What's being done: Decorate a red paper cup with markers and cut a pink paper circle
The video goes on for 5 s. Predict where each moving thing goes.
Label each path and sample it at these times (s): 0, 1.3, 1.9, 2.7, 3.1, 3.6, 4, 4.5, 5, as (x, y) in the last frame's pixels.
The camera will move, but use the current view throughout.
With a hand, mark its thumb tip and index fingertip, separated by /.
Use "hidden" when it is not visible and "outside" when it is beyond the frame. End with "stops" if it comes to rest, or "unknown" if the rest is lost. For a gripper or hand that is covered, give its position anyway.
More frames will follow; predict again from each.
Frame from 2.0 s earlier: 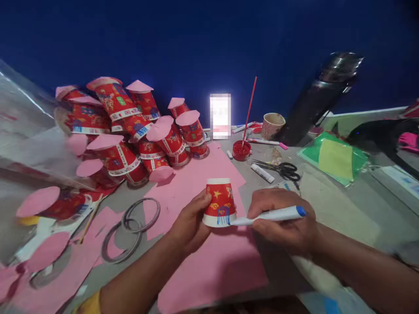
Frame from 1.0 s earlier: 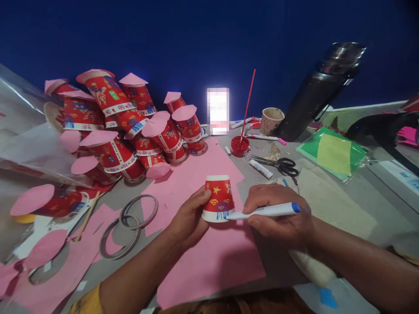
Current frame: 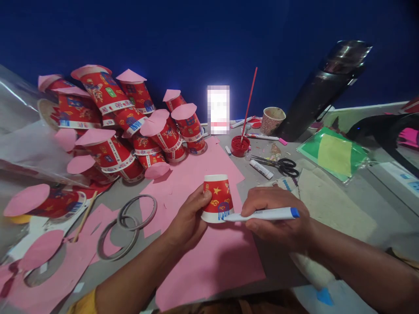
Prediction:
red paper cup with white rim: (217, 199) (213, 193) (213, 192) (213, 187) (215, 186) (215, 188) (216, 187) (207, 184) (206, 184)
white marker with blue end: (263, 215) (264, 206) (261, 206) (264, 197) (260, 198) (259, 204) (257, 202) (259, 164) (252, 171)
left hand: (215, 189)/(224, 186) (208, 184)/(216, 179) (209, 184)/(216, 179) (210, 178)/(216, 174) (214, 181)/(217, 175) (215, 182)/(218, 175) (216, 182)/(218, 176) (197, 173)/(212, 176) (196, 173)/(208, 174)
right hand: (244, 221)/(243, 220) (248, 209)/(244, 209) (244, 209)/(243, 211) (246, 201)/(244, 201) (242, 204)/(240, 203) (240, 207)/(238, 206) (240, 209)/(240, 210) (259, 170)/(247, 161) (249, 172)/(244, 172)

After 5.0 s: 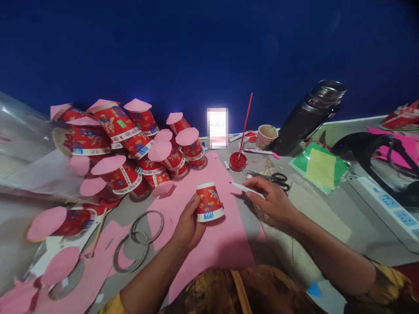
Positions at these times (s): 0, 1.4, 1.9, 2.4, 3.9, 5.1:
red paper cup with white rim: (209, 202) (212, 207) (214, 209) stops
white marker with blue end: (249, 190) (252, 218) (251, 220) stops
left hand: (200, 193)/(209, 192) (205, 199)/(216, 195) (208, 199)/(216, 196) (208, 199)/(216, 196) (209, 201)/(217, 197) (212, 206)/(219, 199)
right hand: (246, 191)/(241, 191) (242, 224)/(239, 224) (240, 225)/(238, 226) (241, 227)/(238, 226) (240, 225)/(238, 224) (243, 228)/(239, 227)

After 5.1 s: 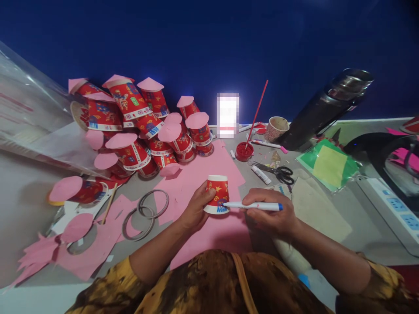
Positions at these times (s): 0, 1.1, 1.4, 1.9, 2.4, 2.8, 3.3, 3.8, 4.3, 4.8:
red paper cup with white rim: (217, 194) (218, 195) (218, 195) (218, 195) (216, 195) (214, 194) (211, 191) (209, 188) (206, 188) (202, 186)
white marker with blue end: (254, 206) (251, 211) (250, 212) (257, 202) (258, 186) (247, 179) (240, 183) stops
left hand: (217, 188)/(223, 184) (221, 192)/(222, 184) (221, 192)/(222, 185) (217, 188)/(222, 185) (210, 184)/(220, 185) (209, 182)/(218, 185) (206, 180)/(216, 183) (199, 176)/(213, 178) (198, 174)/(213, 175) (195, 172)/(211, 174)
right hand: (245, 210)/(241, 209) (241, 217)/(239, 214) (241, 218)/(238, 214) (247, 206)/(244, 205) (257, 192)/(250, 187) (245, 185)/(241, 177) (247, 182)/(244, 184) (265, 164)/(263, 168) stops

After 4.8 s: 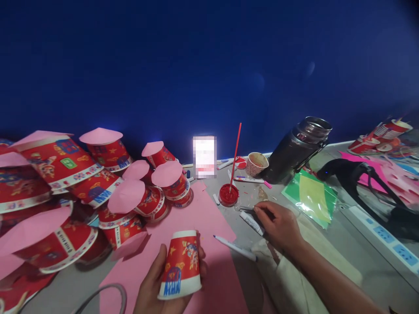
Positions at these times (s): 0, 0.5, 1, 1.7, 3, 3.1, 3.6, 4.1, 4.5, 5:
red paper cup with white rim: (181, 264) (183, 263) (182, 270) (184, 264) (192, 270) (191, 270) (192, 270) (194, 272) (195, 273) (196, 274)
white marker with red tip: (249, 180) (249, 180) (243, 180) (255, 242) (249, 288) (248, 289) (246, 291) (246, 291) (245, 295) (246, 298)
left hand: (171, 243)/(193, 236) (174, 244)/(192, 237) (168, 244)/(195, 246) (166, 246)/(197, 245) (178, 256)/(196, 245) (178, 255)/(196, 245) (181, 253)/(197, 246) (182, 256)/(197, 247) (183, 258)/(199, 248) (187, 259)/(200, 247)
right hand: (256, 208)/(253, 212) (259, 190)/(254, 185) (252, 185)/(252, 183) (252, 236)/(242, 226) (237, 290)/(230, 292) (235, 296)/(230, 295) (235, 297)/(230, 297) (237, 301)/(230, 298) (234, 306)/(229, 302) (233, 302)/(228, 308)

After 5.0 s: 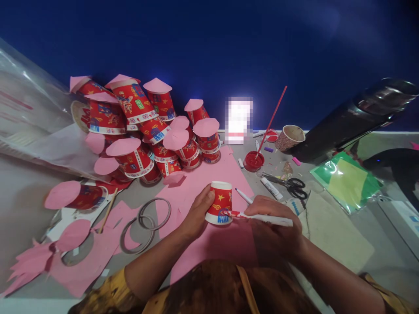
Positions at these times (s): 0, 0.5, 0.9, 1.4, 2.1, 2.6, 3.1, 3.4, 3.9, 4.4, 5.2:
right hand: (250, 219)/(245, 220) (250, 223)/(246, 223) (252, 220)/(246, 221) (252, 219)/(246, 221) (253, 217)/(250, 223) (252, 220)/(248, 224) (250, 222)/(247, 225) (249, 224)/(246, 227) (256, 219)/(250, 223) (252, 225)/(247, 227) (250, 229)/(245, 228)

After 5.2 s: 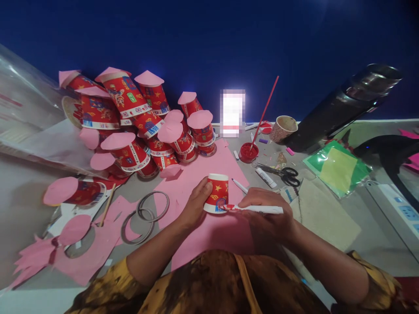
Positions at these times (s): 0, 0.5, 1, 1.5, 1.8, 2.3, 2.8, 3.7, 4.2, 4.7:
white marker with red tip: (253, 208) (251, 211) (255, 207) (257, 208) (256, 209) (261, 208) (259, 214) (257, 211) (258, 212) (260, 186)
left hand: (213, 181)/(221, 182) (214, 181)/(221, 183) (213, 182)/(220, 182) (213, 182)/(220, 182) (213, 183)/(221, 182) (213, 182)/(221, 182) (213, 182)/(220, 183) (214, 183)/(221, 183) (213, 183)/(221, 183) (202, 175)/(221, 180)
right hand: (243, 213)/(238, 212) (241, 216)/(236, 214) (246, 209)/(241, 209) (246, 209)/(242, 209) (246, 210)/(241, 211) (249, 206)/(246, 210) (249, 214)/(245, 218) (247, 212)/(242, 213) (248, 216)/(245, 216) (254, 182)/(255, 187)

